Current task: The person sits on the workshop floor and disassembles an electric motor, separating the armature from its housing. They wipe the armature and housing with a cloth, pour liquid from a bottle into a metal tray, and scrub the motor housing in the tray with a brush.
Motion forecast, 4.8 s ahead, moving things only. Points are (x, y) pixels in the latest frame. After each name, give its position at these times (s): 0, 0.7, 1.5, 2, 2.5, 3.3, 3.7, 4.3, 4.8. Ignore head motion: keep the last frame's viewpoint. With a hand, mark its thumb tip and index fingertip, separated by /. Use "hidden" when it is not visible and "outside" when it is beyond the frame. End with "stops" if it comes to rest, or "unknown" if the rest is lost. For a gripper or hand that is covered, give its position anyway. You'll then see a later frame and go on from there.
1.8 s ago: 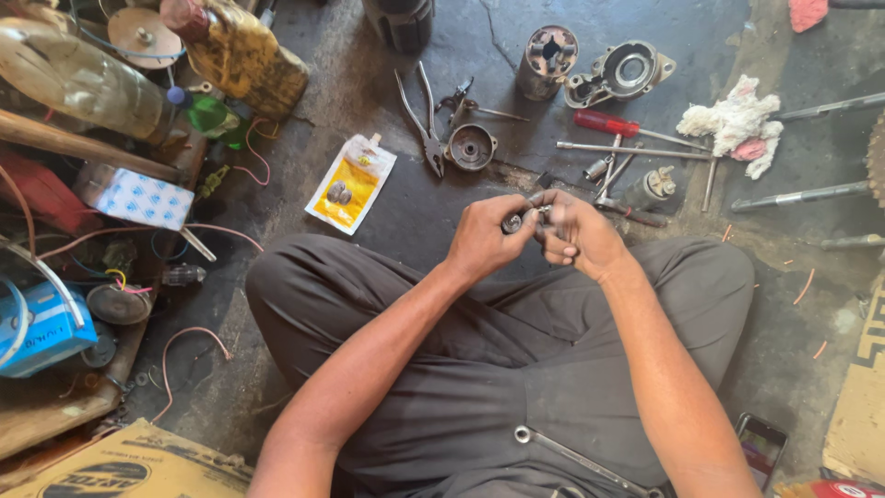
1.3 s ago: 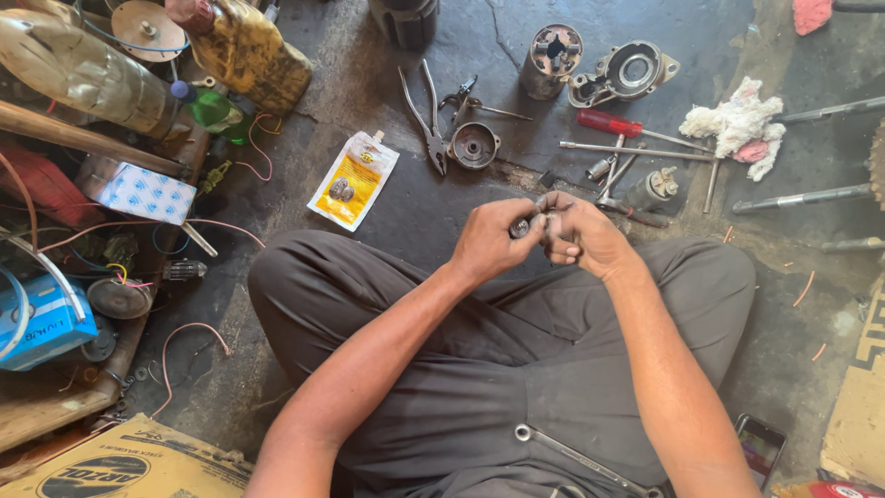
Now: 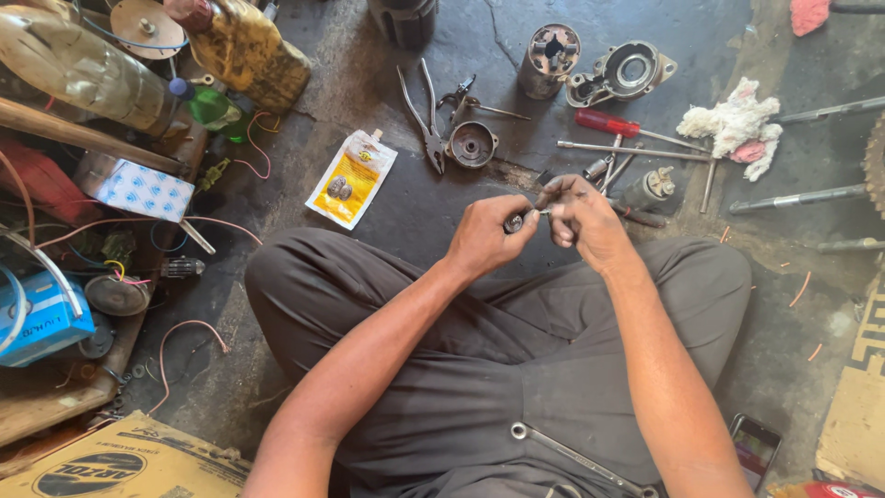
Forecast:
motor armature: (523, 220) (522, 220) (522, 220) (502, 206) (474, 211) (524, 160) (576, 135) (577, 106) (577, 106)
round motor end cap: (472, 144) (472, 144) (472, 144) (472, 144) (472, 144) (472, 144) (470, 140) (488, 135) (516, 118)
starter solenoid: (653, 188) (653, 188) (653, 188) (653, 188) (653, 188) (653, 188) (653, 188) (653, 188) (644, 145)
left hand: (536, 216)/(529, 212) (535, 216)/(529, 210) (536, 216)/(530, 210) (542, 197)/(506, 193) (465, 144)/(459, 155) (496, 155)/(468, 142) (511, 204)/(488, 156) (507, 156)/(479, 98) (531, 142)/(524, 83)
right hand: (559, 209)/(553, 191) (560, 207)/(550, 191) (554, 202)/(543, 196) (616, 149)/(617, 134) (497, 247)/(519, 189) (513, 187)/(536, 167) (574, 166)/(594, 116) (626, 207)/(699, 173) (620, 157)/(658, 125)

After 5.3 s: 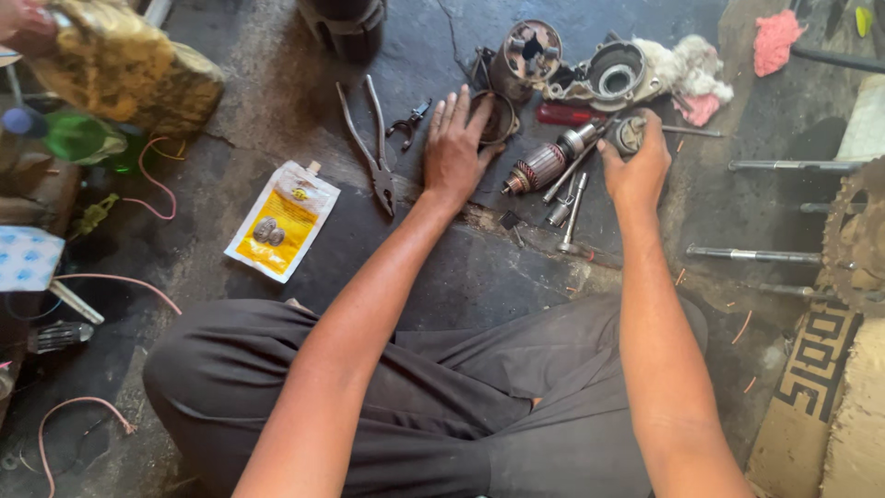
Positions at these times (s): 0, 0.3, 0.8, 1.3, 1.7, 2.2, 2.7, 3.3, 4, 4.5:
socket wrench with dark red handle: (567, 245) (567, 245) (567, 245) (567, 245) (567, 245) (567, 245) (567, 245) (567, 245) (646, 213) (643, 231)
left hand: (503, 144)/(492, 82) (502, 150)/(489, 89) (523, 241)/(514, 204) (522, 235)/(532, 222) (516, 221)/(521, 200) (518, 205)/(508, 184) (474, 165)/(458, 145) (471, 180)/(452, 165) (464, 186)/(452, 170) (474, 100)/(466, 84)
right hand: (597, 138)/(640, 101) (612, 166)/(672, 131) (552, 199)/(569, 177) (559, 149)/(578, 139) (562, 155)/(581, 132) (522, 230)/(528, 217) (530, 184)/(538, 179) (590, 240)/(603, 227) (617, 221)/(643, 215) (562, 202)/(583, 198)

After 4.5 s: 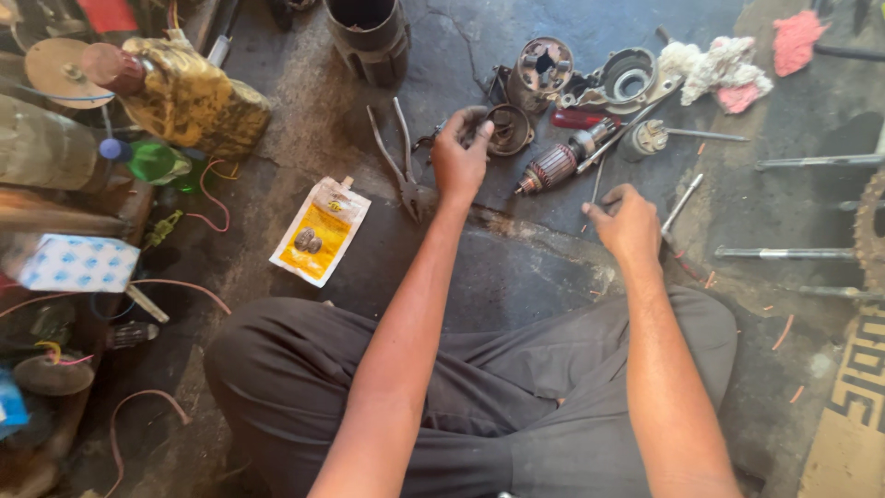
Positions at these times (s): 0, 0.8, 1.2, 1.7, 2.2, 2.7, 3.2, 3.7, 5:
metal pliers: (404, 174) (366, 117) (337, 145) stops
grimy yellow bottle: (191, 100) (191, 100) (191, 100) (191, 100) (191, 100) (191, 100) (192, 87) (223, 84) (508, 238)
red bottle cap: (105, 65) (105, 65) (105, 65) (105, 65) (105, 65) (105, 65) (107, 61) (177, 55) (523, 253)
left hand: (494, 114)/(486, 100) (355, 117)/(352, 106) (448, 136)/(431, 120) (509, 115)/(492, 79) (233, 227)/(212, 186) (100, 370)/(82, 352) (227, 134)/(150, 109) (230, 106)/(119, 76) (498, 287)/(491, 225)
right hand: (584, 208)/(606, 203) (637, 234)/(646, 228) (661, 251)/(666, 246) (659, 248)/(665, 245) (624, 293)/(642, 288) (583, 275)/(587, 242) (565, 288)/(569, 268) (562, 285)/(569, 266) (493, 252)/(546, 254)

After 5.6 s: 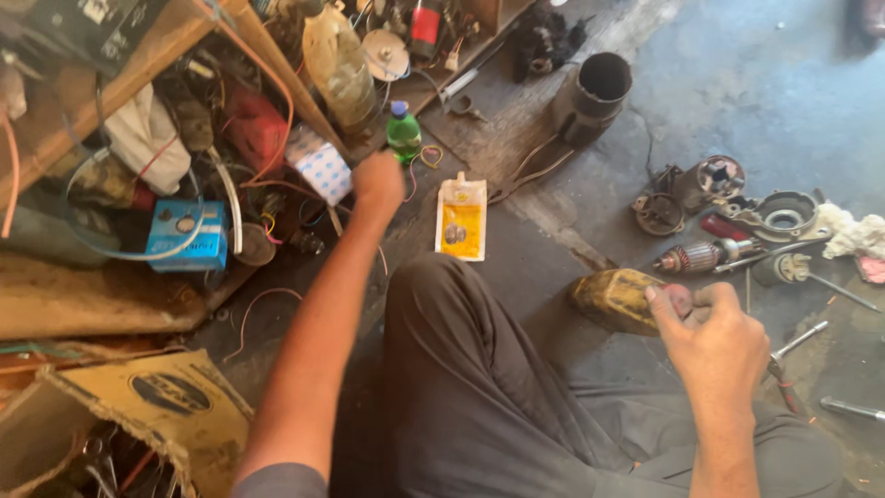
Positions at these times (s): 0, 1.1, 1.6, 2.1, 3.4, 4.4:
grimy yellow bottle: (622, 300) (631, 279) (630, 289) (620, 299) (619, 310) (495, 181)
red bottle cap: (675, 300) (676, 270) (675, 289) (664, 292) (664, 319) (512, 137)
green toothbrush: hidden hidden (646, 351) (646, 351) hidden (650, 293)
left hand: (395, 162)/(393, 163) (652, 362)/(665, 345) (616, 339)/(609, 316) (420, 427)/(413, 423) (473, 287)/(467, 262) (540, 202)/(481, 156)
right hand: (653, 293)/(692, 308) (652, 274)/(694, 276) (654, 283)/(695, 291) (646, 288)/(687, 294) (647, 308)/(685, 316) (650, 288)/(684, 283)

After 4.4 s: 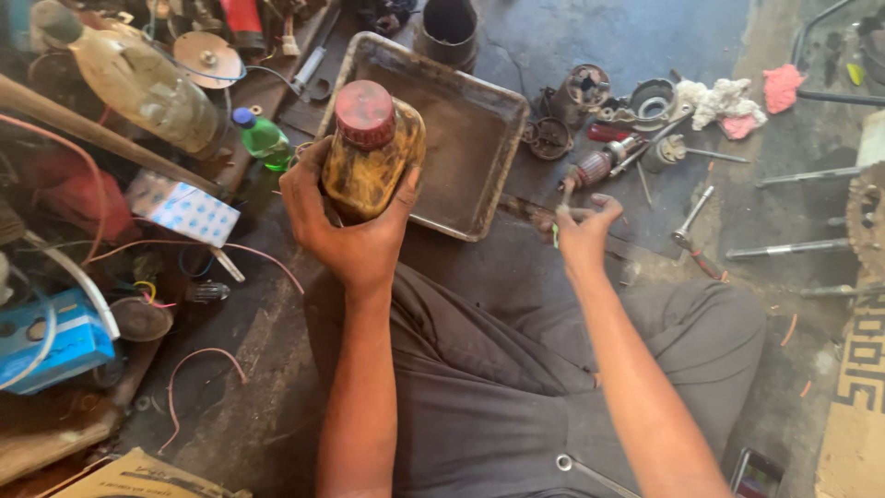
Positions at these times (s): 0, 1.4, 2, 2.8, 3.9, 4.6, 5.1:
grimy yellow bottle: (371, 160) (400, 187) (448, 193) (507, 225) (501, 224) stops
red bottle cap: (365, 111) (386, 137) (447, 157) (564, 197) (567, 207) (556, 214) (549, 211)
rectangular metal tray: (436, 138) (555, 193) (536, 193) stops
green toothbrush: (560, 214) (668, 216) (656, 224) (658, 216) stops
left hand: (416, 170)/(332, 143) (436, 199)/(362, 163) (475, 217)/(424, 166) (522, 246)/(506, 189) (517, 254)/(503, 191) (510, 258)/(502, 193) (506, 259)/(502, 196)
right hand: (560, 209)/(587, 194) (640, 227)/(637, 229) (635, 234)/(654, 224) (547, 166)/(574, 183) (575, 225)/(570, 183) (568, 237)/(552, 201) (550, 227)/(557, 203)

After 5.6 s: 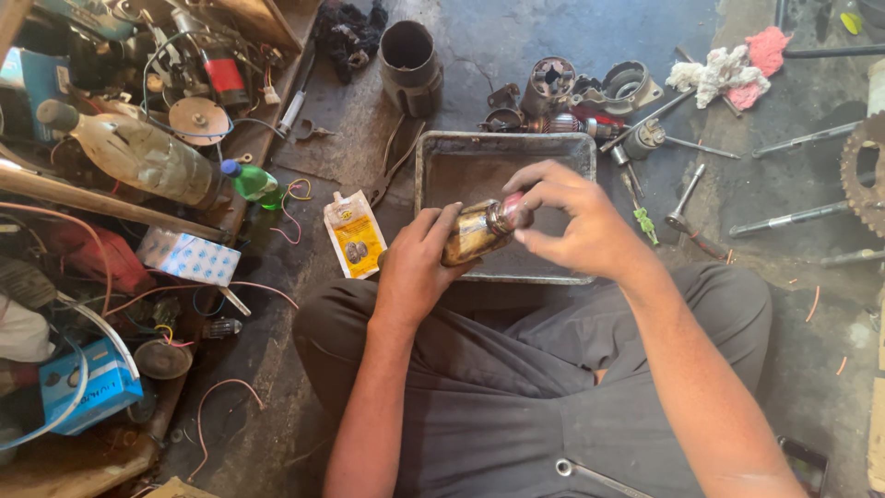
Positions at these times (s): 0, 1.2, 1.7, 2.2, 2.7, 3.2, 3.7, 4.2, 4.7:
grimy yellow bottle: (466, 235) (431, 229) (436, 229) (439, 227) (437, 224) (440, 219) (442, 219) stops
red bottle cap: (516, 210) (616, 224) (607, 224) (604, 225) (598, 223) (598, 219) (596, 225) stops
left hand: (474, 264)/(458, 203) (437, 254)/(435, 211) (443, 255)/(440, 210) (443, 254)/(447, 205) (446, 249)/(446, 200) (446, 244)/(447, 195) (447, 246)/(448, 197) (449, 249)/(449, 203) (450, 251)/(449, 206)
right hand: (523, 234)/(522, 217) (620, 237)/(632, 224) (611, 238)/(621, 226) (605, 238)/(613, 224) (601, 233)/(607, 222) (601, 231)/(606, 221) (599, 232)/(602, 219) (602, 238)/(607, 223) (601, 240)/(606, 226)

